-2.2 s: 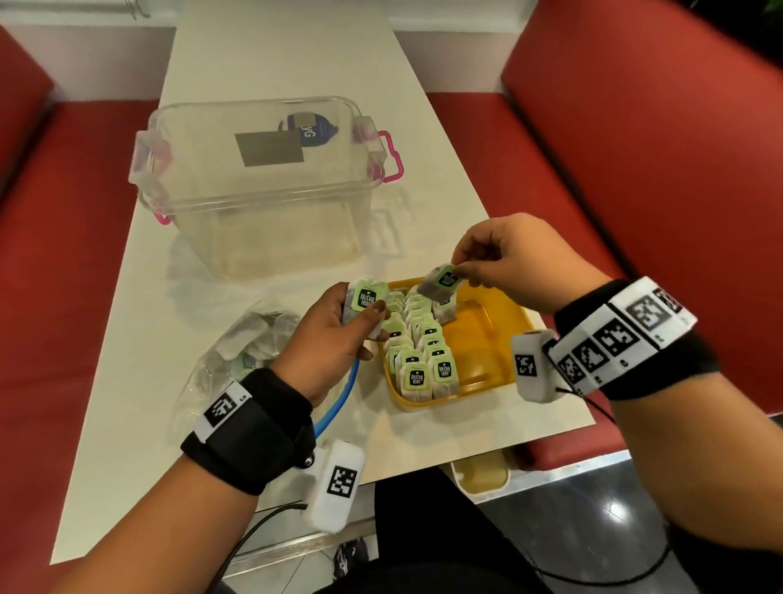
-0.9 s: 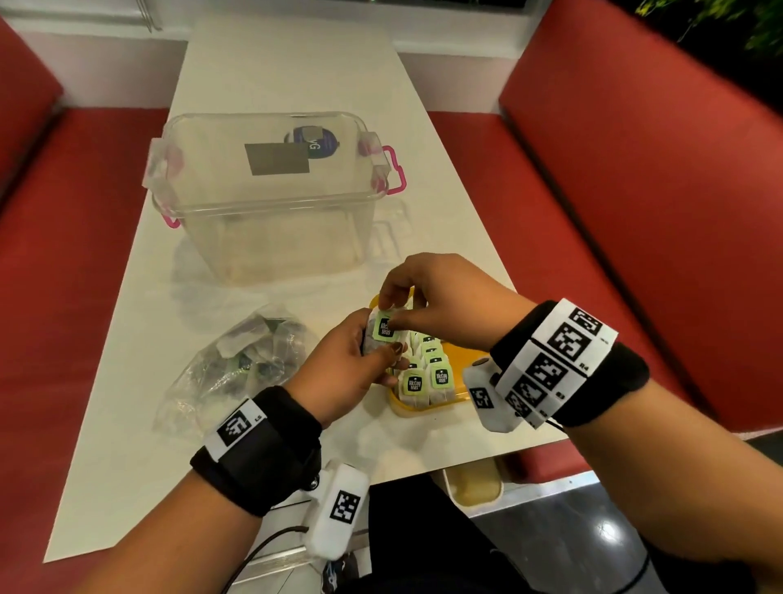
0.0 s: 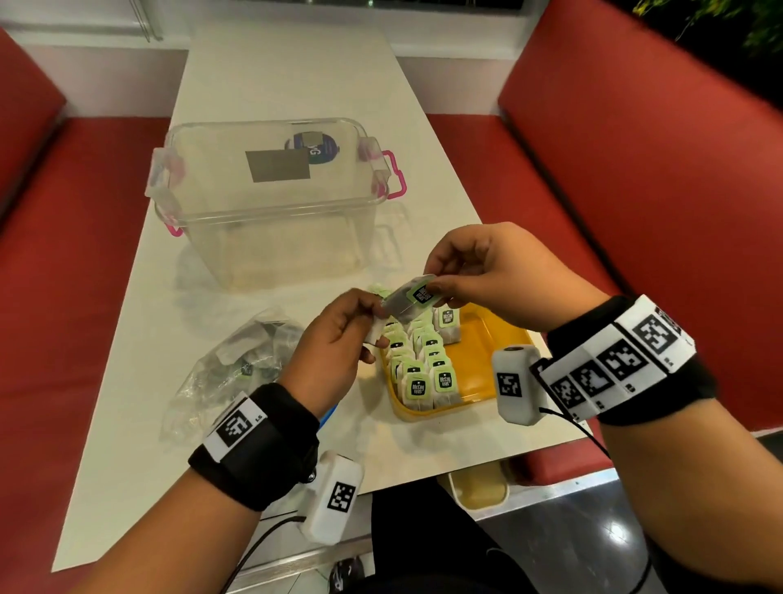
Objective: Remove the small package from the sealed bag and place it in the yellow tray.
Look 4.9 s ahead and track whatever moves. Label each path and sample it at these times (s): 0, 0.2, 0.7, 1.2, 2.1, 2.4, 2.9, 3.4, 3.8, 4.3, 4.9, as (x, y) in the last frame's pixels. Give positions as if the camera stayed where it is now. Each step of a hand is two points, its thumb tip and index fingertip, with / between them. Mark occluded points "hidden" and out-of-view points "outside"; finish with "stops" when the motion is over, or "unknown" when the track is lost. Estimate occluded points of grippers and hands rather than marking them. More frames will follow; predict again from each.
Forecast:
bunch of green-tagged tea bags: (377, 323) (379, 320) (366, 312) (363, 324) (378, 334) (367, 339) (360, 337) (341, 334) (360, 328) (364, 332) (373, 334)
green-tagged tea bag: (410, 299) (410, 305) (404, 307) (457, 331) (444, 339) (444, 339) (444, 339) (444, 339) (444, 339) (444, 339) hidden
green-tagged tea bag: hidden hidden hidden hidden (386, 319) (386, 331) (385, 299) (386, 311) (398, 304) (462, 335) (453, 339)
left hand: (361, 312)/(385, 309) (382, 306)/(391, 310) (383, 316)/(389, 309) (350, 333)/(377, 319) (385, 334)/(367, 282) (379, 339)/(374, 299) (353, 328)/(360, 306) (366, 324)/(377, 320) (350, 322)/(371, 314) (350, 336)/(356, 298) (360, 341)/(359, 303)
right hand: (429, 283)/(430, 279) (428, 293)/(429, 290) (423, 294)/(423, 294) (460, 312)/(459, 312) (388, 305)/(380, 288) (387, 315)/(388, 310) (407, 282)/(402, 279) (400, 287)/(399, 286) (418, 287)/(414, 285) (462, 323)/(460, 318) (458, 315)/(457, 311)

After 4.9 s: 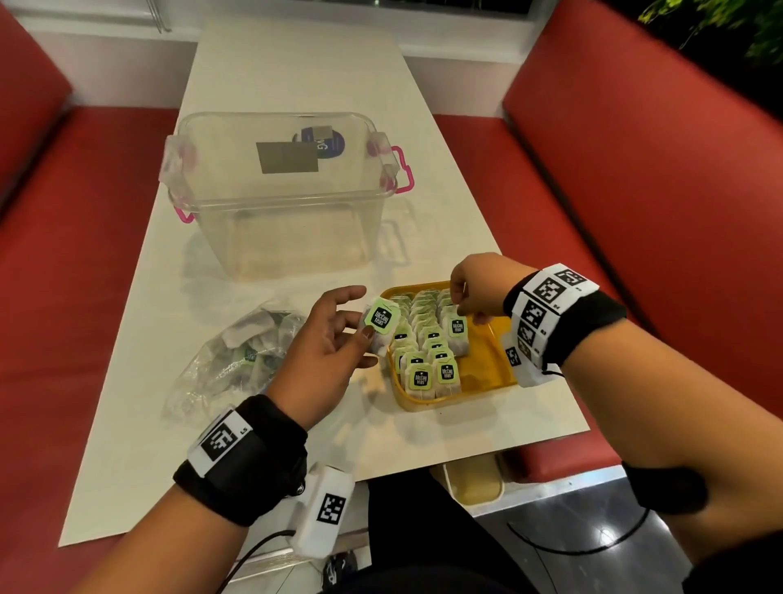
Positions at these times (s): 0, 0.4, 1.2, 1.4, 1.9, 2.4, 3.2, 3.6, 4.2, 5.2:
clear zip bag with blue seal: (239, 358) (239, 358) (239, 358) (239, 358) (239, 358) (239, 358) (263, 369) (261, 364) (249, 361) (224, 364)
bunch of green-tagged tea bags: (380, 322) (401, 314) (467, 325) (469, 341) (460, 338) (459, 349) (459, 349) (459, 349) (459, 349) hidden
left hand: (367, 329)/(368, 292) (390, 322)/(381, 282) (393, 354)/(381, 349) (391, 356)/(385, 351) (393, 357)/(388, 351) (378, 344)/(378, 339) (203, 411)/(238, 368) (222, 416)/(239, 357) (220, 431)/(246, 357) (261, 312)/(264, 282)
right hand: (462, 309)/(461, 305) (406, 305)/(407, 301) (469, 310)/(467, 307) (469, 330)/(467, 323) (463, 321)/(461, 318) (425, 292)/(432, 292) (273, 407)/(275, 416) (286, 404)/(271, 390) (267, 407)/(244, 399) (278, 307)/(279, 295)

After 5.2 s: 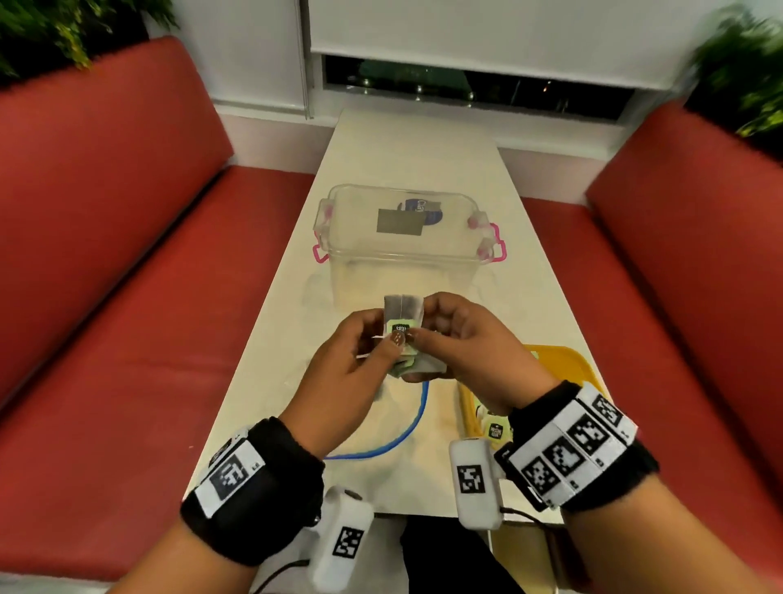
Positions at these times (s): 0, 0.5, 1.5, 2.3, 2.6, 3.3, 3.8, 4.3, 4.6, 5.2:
bunch of green-tagged tea bags: (407, 340) (433, 329) (420, 378) (457, 375) (470, 384) (463, 388) (464, 391) (471, 400) (457, 388) (458, 387)
green-tagged tea bag: hidden hidden (472, 347) (481, 319) (509, 332) (556, 388) (549, 419) (571, 408) stops
green-tagged tea bag: hidden hidden hidden hidden hidden hidden hidden (493, 373) (503, 361) (508, 361)
left hand: (394, 335)/(398, 313) (405, 308)/(437, 318) (425, 339)/(429, 359) (460, 352)/(467, 342) (483, 363)/(487, 355) (467, 378)/(480, 364) (464, 389)/(484, 359) (485, 393)/(499, 342) (480, 374)/(485, 362) (488, 377)/(486, 372)
right hand: (407, 333)/(406, 325) (438, 323)/(437, 310) (470, 338)/(464, 328) (477, 342)/(477, 333) (489, 331)/(489, 325) (558, 379)/(558, 377) (549, 403)/(548, 401) (495, 371)/(490, 359) (518, 352)/(517, 351) (529, 349)/(525, 349)

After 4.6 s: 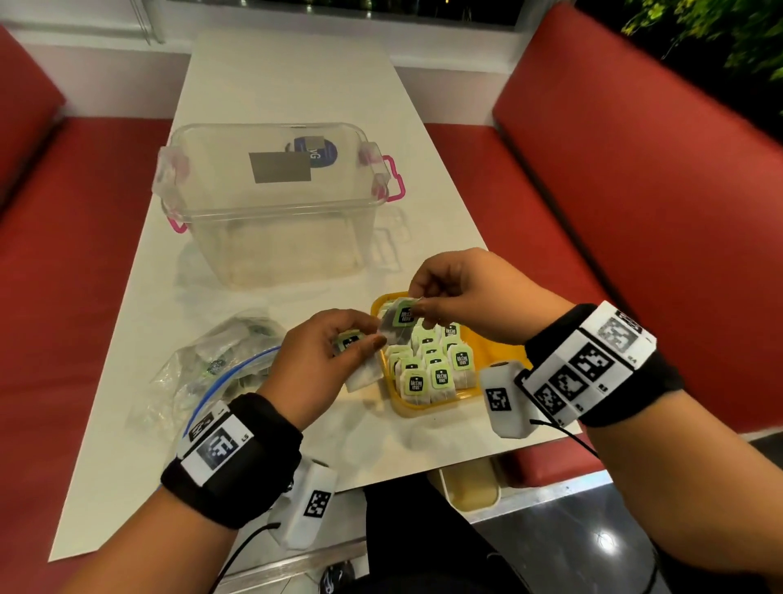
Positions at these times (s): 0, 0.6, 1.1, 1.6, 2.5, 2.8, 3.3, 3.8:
bunch of green-tagged tea bags: (356, 358) (358, 356) (361, 355) (373, 345) (419, 327) (464, 354) (469, 377) (463, 360)
green-tagged tea bag: (399, 320) (405, 318) (459, 346) (466, 374) (470, 379) (470, 379) hidden hidden
left hand: (380, 337)/(383, 323) (390, 338)/(387, 332) (366, 334)/(385, 324) (378, 345)/(367, 305) (406, 351)/(408, 341) (401, 355)/(384, 343) (401, 365)/(383, 350) (399, 365)/(384, 349)
right hand: (415, 306)/(414, 304) (426, 300)/(422, 301) (465, 328)/(466, 327) (470, 356)/(467, 352) (420, 323)/(411, 314) (459, 347)/(457, 343) (477, 376)/(457, 372) (463, 377)/(457, 341)

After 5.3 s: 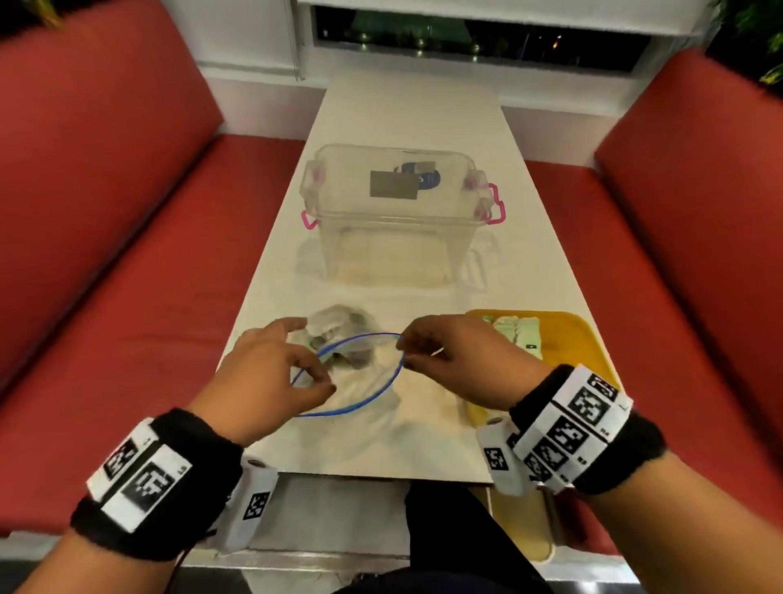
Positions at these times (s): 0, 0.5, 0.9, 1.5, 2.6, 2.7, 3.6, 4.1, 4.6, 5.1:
clear zip bag with blue seal: (346, 358) (348, 335) (339, 334) (345, 324) (337, 343) stops
bunch of green-tagged tea bags: hidden hidden hidden hidden (496, 305) (514, 309) (507, 347) (503, 340) (495, 367) (488, 364)
green-tagged tea bag: hidden hidden hidden hidden hidden hidden (571, 313) (550, 316) (556, 400) (549, 402)
left hand: (336, 389)/(329, 388) (319, 370)/(336, 320) (323, 380)/(339, 327) (317, 368)/(329, 315) (468, 277)/(475, 289) (496, 276)/(518, 292) (528, 334)/(534, 335) (527, 329)/(530, 320) (510, 349)/(513, 344) (492, 350)/(496, 331)
right hand: (404, 358)/(397, 349) (344, 349)/(344, 352) (340, 361)/(348, 366) (335, 348)/(335, 349) (483, 304)/(482, 298) (502, 302)/(505, 303) (565, 320)/(566, 314) (557, 315)/(553, 314) (553, 395)/(546, 390) (553, 381)/(546, 380)

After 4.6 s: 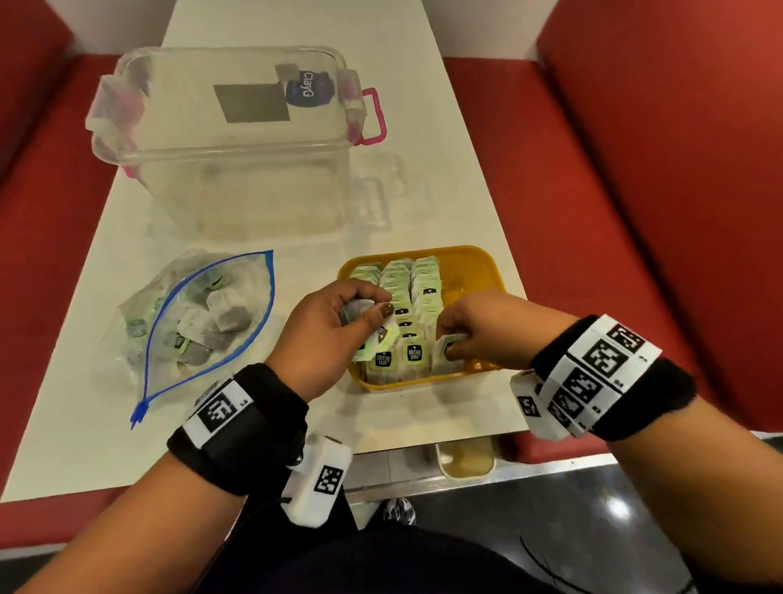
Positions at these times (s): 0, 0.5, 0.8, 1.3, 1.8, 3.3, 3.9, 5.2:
bunch of green-tagged tea bags: (369, 328) (362, 325) (368, 314) (359, 314) (372, 334) (345, 342) (347, 346) (417, 323)
green-tagged tea bag: hidden hidden hidden (385, 302) (406, 314) (423, 350) (415, 356) (451, 355)
left hand: (385, 304)/(390, 298) (365, 308)/(370, 284) (374, 315)/(362, 265) (387, 306)/(389, 302) (393, 329)/(395, 307) (356, 323)/(336, 316) (360, 327)/(343, 319) (410, 330)/(407, 316)
right hand: (445, 347)/(440, 341) (448, 328)/(442, 328) (405, 307)/(412, 309) (399, 308)/(412, 304) (414, 282)/(393, 285) (415, 361)/(409, 336) (411, 362)/(402, 340) (424, 312)/(422, 307)

